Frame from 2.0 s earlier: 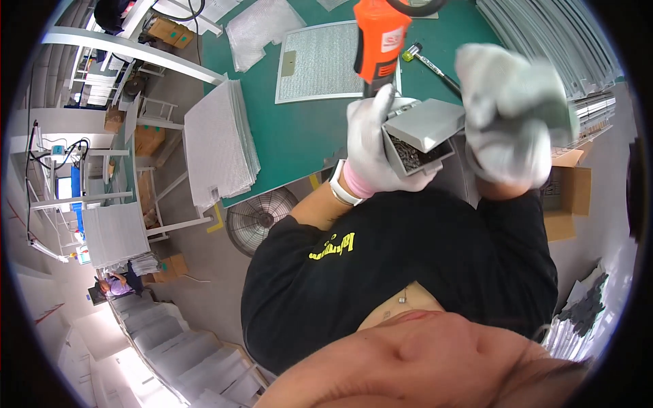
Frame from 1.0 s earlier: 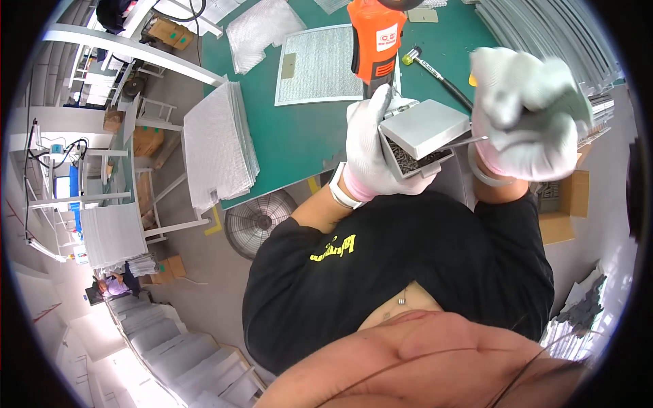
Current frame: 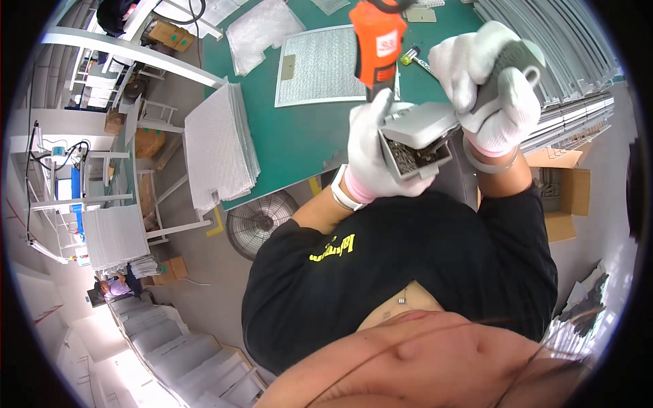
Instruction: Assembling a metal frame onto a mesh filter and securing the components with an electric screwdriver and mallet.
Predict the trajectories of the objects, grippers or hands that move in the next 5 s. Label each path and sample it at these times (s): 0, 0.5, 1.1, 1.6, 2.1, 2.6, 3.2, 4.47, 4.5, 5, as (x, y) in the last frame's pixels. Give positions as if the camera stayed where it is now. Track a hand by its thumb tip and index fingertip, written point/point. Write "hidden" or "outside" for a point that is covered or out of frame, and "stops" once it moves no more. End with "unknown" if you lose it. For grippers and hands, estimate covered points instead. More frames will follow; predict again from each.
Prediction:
orange electric screwdriver with grey screw feeder: (416, 129) (403, 126) (414, 133) (412, 129) (414, 127) (402, 124) (378, 93) (374, 78) (376, 83) (379, 83)
grey-handled manual screwdriver: (490, 92) (462, 188) (478, 147) (443, 205) (448, 192) (420, 187) (413, 159) (465, 115) (466, 114) (462, 61)
left hand: (423, 161)/(384, 89) (421, 160)/(373, 88) (435, 165)/(394, 88) (424, 165)/(380, 83) (426, 157)/(384, 81) (410, 153)/(368, 83) (388, 123)/(341, 63) (393, 121)/(356, 51) (392, 119)/(354, 48) (394, 127)/(365, 72)
right hand: (517, 87)/(487, 83) (471, 267)/(487, 201) (467, 199)/(472, 138) (438, 273)/(460, 213) (462, 266)/(484, 206) (452, 244)/(460, 215) (496, 205)/(481, 161) (516, 126)/(526, 97) (514, 116)/(523, 91) (470, 71)/(470, 62)

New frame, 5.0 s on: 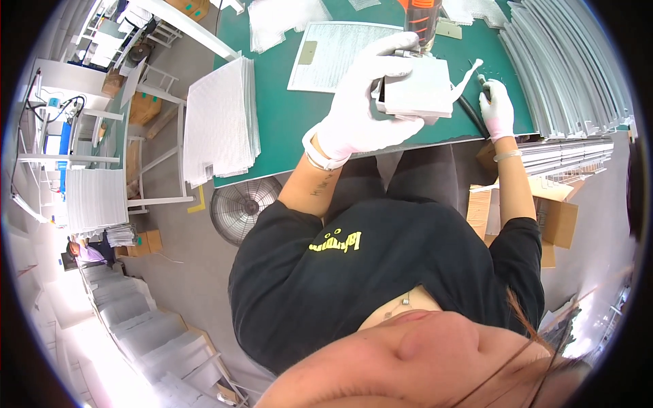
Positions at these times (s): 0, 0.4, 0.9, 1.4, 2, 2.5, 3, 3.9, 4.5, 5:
orange electric screwdriver with grey screw feeder: (416, 84) (412, 74) (417, 75) (420, 68) (426, 69) (437, 96) (455, 80) (462, 109) (466, 101) (469, 97)
left hand: (418, 129)/(409, 69) (396, 98)/(399, 55) (393, 90)/(406, 55) (392, 88)/(402, 63) (405, 84)/(415, 66) (417, 96)/(365, 20) (462, 123)/(391, 33) (463, 152)/(437, 101) (459, 135)/(440, 66) (470, 139)/(442, 70)
right hand: (483, 93)/(486, 85) (461, 89)/(441, 73) (492, 91)/(478, 75) (484, 124)/(477, 103) (475, 79)/(467, 62) (438, 72)/(412, 62) (444, 87)/(395, 34) (485, 65)/(461, 42) (501, 90)/(498, 49) (487, 129)/(487, 64)

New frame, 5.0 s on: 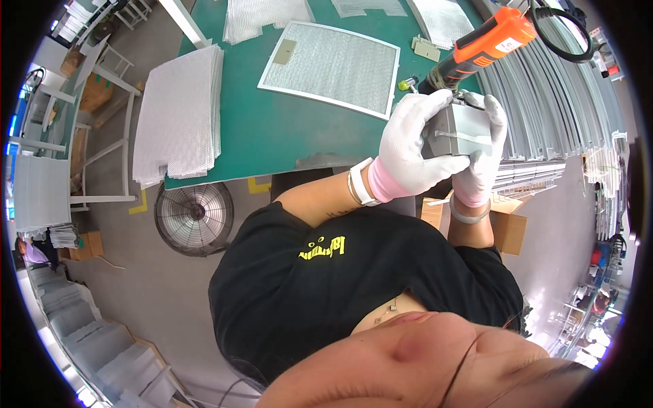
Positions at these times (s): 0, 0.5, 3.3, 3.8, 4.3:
orange electric screwdriver with grey screw feeder: (462, 122) (469, 115) (473, 24) hidden hidden
metal-framed mesh filter: (332, 68) (332, 68) (265, 122) (298, 82) (296, 78)
left hand: (453, 160)/(443, 94) (452, 154)/(453, 114) (397, 88)/(371, 99) (410, 90)/(391, 92) (412, 91)/(398, 83)
right hand: (481, 155)/(480, 94) (492, 144)/(484, 88) unknown

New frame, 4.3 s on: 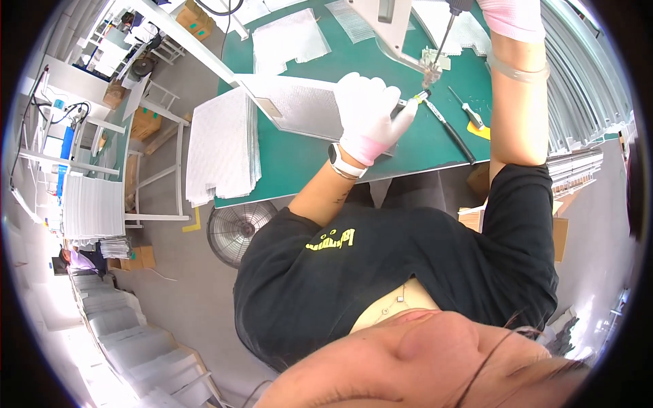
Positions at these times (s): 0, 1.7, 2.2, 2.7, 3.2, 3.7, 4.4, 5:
orange electric screwdriver with grey screw feeder: hidden hidden hidden (346, 44) (314, 58) (309, 81) (353, 69) (356, 70)
metal-framed mesh filter: (311, 110) (311, 113) (311, 111) (310, 107) hidden hidden (316, 153) (362, 177)
left hand: (412, 107)/(396, 102) (414, 115)/(391, 111) (413, 113)/(405, 106) (414, 108)/(411, 102) (411, 114)/(407, 103) (408, 120)/(400, 108) (354, 215)/(345, 209) (334, 148)/(323, 137)

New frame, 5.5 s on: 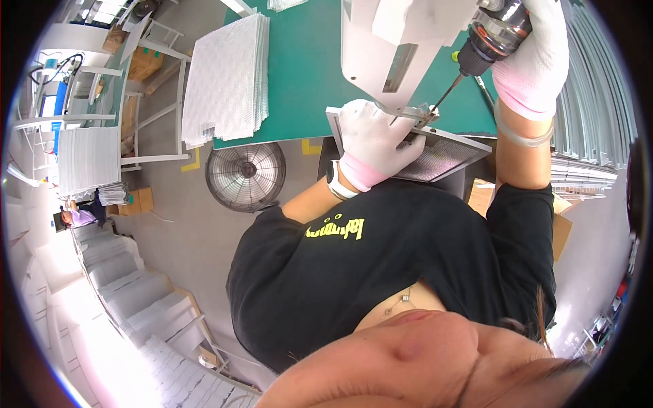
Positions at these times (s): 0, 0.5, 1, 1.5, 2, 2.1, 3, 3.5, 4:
orange electric screwdriver with grey screw feeder: (403, 41) (403, 53) (439, 68) (469, 10) outside outside stops
metal-framed mesh filter: (428, 155) (432, 159) (439, 167) (424, 144) (426, 136) (422, 136) hidden hidden hidden
notched silver mesh sheet: (222, 80) (222, 80) (222, 80) (222, 80) (222, 80) (222, 80) (222, 78) (171, 75) (371, 69)
left hand: (417, 136)/(410, 119) (420, 141)/(421, 123) (425, 147)/(424, 124) (406, 121)/(407, 109) (399, 112)/(394, 109) (402, 108)/(398, 105) (248, 121)/(211, 124) (145, 147)/(143, 142) (377, 128)/(349, 104)
right hand: outside (485, 41)/(476, 20) (484, 54)/(460, 22) unknown

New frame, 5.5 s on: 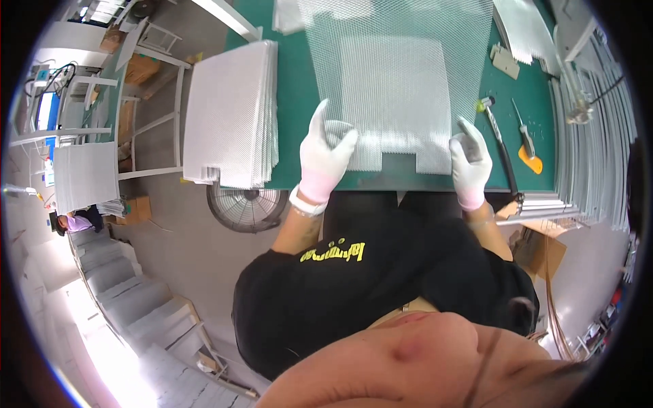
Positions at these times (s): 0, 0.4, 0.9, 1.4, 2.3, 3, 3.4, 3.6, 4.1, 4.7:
thin notched mesh sheet: (398, 56) (397, 98) (393, 103) (395, 92) (395, 92) (395, 92) (395, 92) hidden hidden hidden
thin notched mesh sheet: hidden hidden hidden hidden outside (361, 34) (396, 85) (396, 83) (394, 90) (393, 91)
left hand: (323, 128)/(326, 99) (363, 135)/(335, 109) (362, 136)/(333, 111) (357, 135)/(338, 104) (366, 120)/(352, 86) (348, 97)/(351, 76) (363, 128)/(331, 91) (364, 132)/(347, 103) (364, 136)/(348, 111) (362, 136)/(348, 109)
right hand: (452, 134)/(458, 113) (438, 143)/(444, 124) (434, 143)/(440, 125) (440, 113)/(446, 100) outside (459, 106)/(478, 58) (448, 129)/(464, 90) (443, 135)/(451, 108) (437, 137)/(444, 113) (441, 125)/(445, 107)

